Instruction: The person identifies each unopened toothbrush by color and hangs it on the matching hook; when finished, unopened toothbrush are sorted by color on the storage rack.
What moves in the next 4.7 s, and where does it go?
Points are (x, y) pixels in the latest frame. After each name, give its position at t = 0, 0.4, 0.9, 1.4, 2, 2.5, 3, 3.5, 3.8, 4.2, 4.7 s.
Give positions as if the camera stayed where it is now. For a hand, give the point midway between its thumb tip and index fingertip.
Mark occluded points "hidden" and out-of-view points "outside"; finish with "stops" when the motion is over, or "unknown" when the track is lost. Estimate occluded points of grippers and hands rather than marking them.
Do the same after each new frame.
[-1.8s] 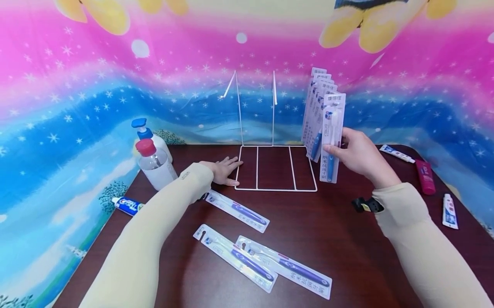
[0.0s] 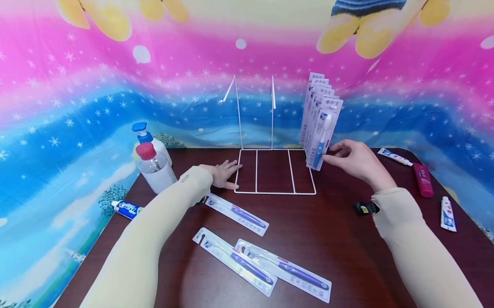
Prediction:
packaged purple toothbrush: (236, 214) (236, 214) (236, 214) (231, 210) (265, 196) (280, 144) (278, 139) (274, 123) (273, 113) (272, 108) (271, 107)
right hand: (324, 154) (323, 181) (253, 206) (234, 213) (269, 200) (272, 152) (271, 144) (268, 127) (269, 115) (269, 112) (267, 110)

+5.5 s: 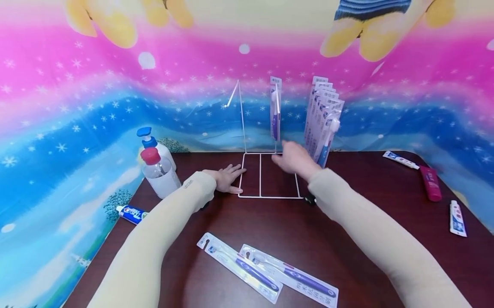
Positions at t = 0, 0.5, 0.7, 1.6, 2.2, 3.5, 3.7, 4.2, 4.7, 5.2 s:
packaged purple toothbrush: (289, 275) (289, 275) (288, 274) (298, 256) (284, 193) (282, 137) (278, 129) (276, 119) stops
right hand: (273, 148) (278, 248) (283, 264) (302, 256) (293, 207) (281, 141) (275, 134) (271, 125) (271, 123) (277, 129)

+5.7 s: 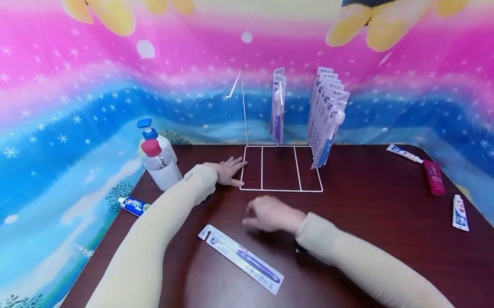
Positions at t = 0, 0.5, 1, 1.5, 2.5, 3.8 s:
packaged purple toothbrush: (241, 258) (242, 257) (256, 239) (278, 184) (284, 138) hidden
right hand: (242, 215) (231, 250) (251, 239) (269, 183) (276, 135) unknown

